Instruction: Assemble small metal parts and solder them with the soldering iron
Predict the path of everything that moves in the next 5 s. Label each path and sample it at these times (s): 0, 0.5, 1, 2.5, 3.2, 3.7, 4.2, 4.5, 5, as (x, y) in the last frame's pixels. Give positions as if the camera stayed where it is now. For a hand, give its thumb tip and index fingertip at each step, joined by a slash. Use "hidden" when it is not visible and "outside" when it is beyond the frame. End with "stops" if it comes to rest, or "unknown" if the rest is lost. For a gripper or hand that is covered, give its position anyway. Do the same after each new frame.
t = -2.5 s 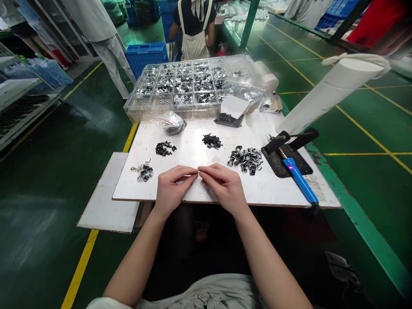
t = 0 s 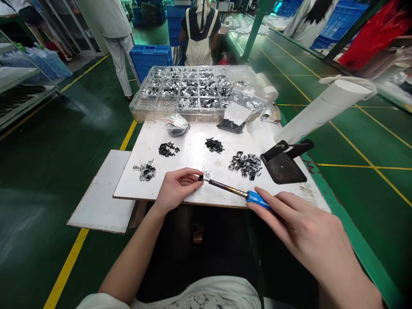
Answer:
blue-handled soldering iron: (254, 197) (247, 195) (245, 193) (245, 192) (247, 192) (244, 192) (241, 198) (246, 197) (244, 195)
right hand: (254, 207)/(255, 189) (249, 202)/(250, 186) (247, 201)/(248, 190) (246, 199)/(249, 187) (249, 199)/(253, 186) (246, 199)/(251, 189) (245, 205)/(253, 201) (249, 206)/(256, 197) (246, 203)/(253, 193)

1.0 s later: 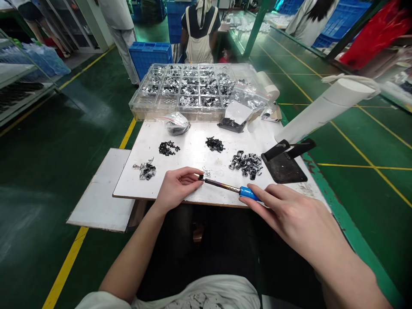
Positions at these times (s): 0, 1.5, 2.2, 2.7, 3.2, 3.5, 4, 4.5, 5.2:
blue-handled soldering iron: (247, 192) (247, 191) (249, 191) (245, 192) (242, 198) (247, 196) (245, 194) (244, 193) (304, 189)
right hand: (248, 201)/(249, 189) (247, 199)/(250, 187) (250, 199)/(254, 185) (248, 198)/(253, 189) (246, 205)/(254, 201) (250, 205)/(257, 196) (247, 203)/(254, 193) (245, 201)/(252, 191) (300, 198)/(305, 188)

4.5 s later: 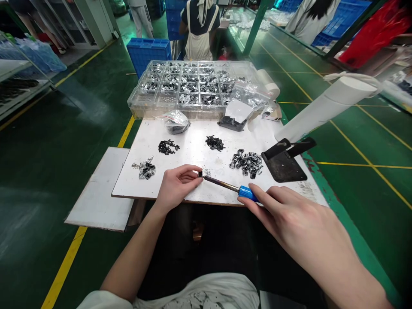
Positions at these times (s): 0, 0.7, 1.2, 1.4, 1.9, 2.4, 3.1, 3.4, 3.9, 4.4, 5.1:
blue-handled soldering iron: (245, 192) (305, 188) (302, 176) (299, 174) stops
small black and silver metal assembly: (200, 173) (201, 173) (201, 176) (203, 178) (208, 179) hidden hidden hidden hidden hidden hidden
left hand: (205, 180)/(203, 171) (205, 180)/(203, 172) (204, 182)/(201, 174) (206, 183)/(205, 176) (207, 186)/(209, 170) (206, 182)/(207, 170) (206, 182)/(208, 178) (198, 177)/(203, 177) (153, 158)/(153, 158) (180, 156)/(184, 152) (191, 159)/(190, 153)
right hand: (247, 200)/(253, 190) (301, 197)/(306, 187) (306, 182)/(309, 177) (279, 179)/(276, 173) (209, 176)/(207, 166) (226, 148)/(217, 143) (256, 155)/(251, 152) (231, 164)/(230, 169) (217, 179)/(225, 193) (215, 180)/(214, 184) (204, 179)/(201, 182)

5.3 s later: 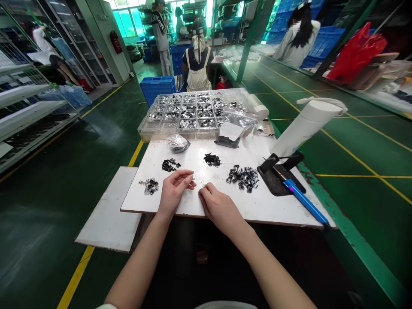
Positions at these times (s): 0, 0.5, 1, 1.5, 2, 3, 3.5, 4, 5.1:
small silver metal clip part: (193, 179) (198, 186) (202, 188) (206, 191) (206, 190) (206, 189) (206, 191) stops
left hand: (194, 177)/(194, 173) (198, 182)/(201, 180) (205, 191)/(205, 184) (208, 195)/(209, 188) (207, 195)/(209, 187) (208, 195)/(206, 187) (206, 195)/(209, 189) stops
right hand: (204, 197)/(202, 199) (205, 200)/(199, 204) (207, 191)/(205, 190) (209, 192)/(208, 190) (209, 191)/(206, 189) stops

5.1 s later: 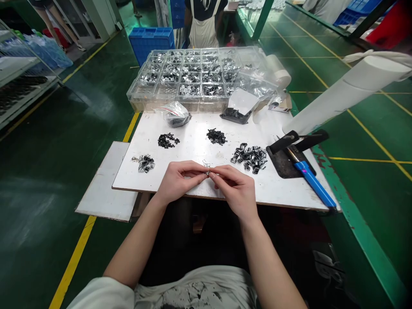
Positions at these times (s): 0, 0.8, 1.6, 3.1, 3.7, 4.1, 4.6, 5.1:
right hand: (211, 175)/(207, 172) (210, 177)/(209, 176) (212, 175)/(208, 172) (213, 175)/(211, 171) (212, 176)/(210, 174) (212, 177)/(209, 176) (214, 179)/(211, 179) (215, 181)/(213, 181)

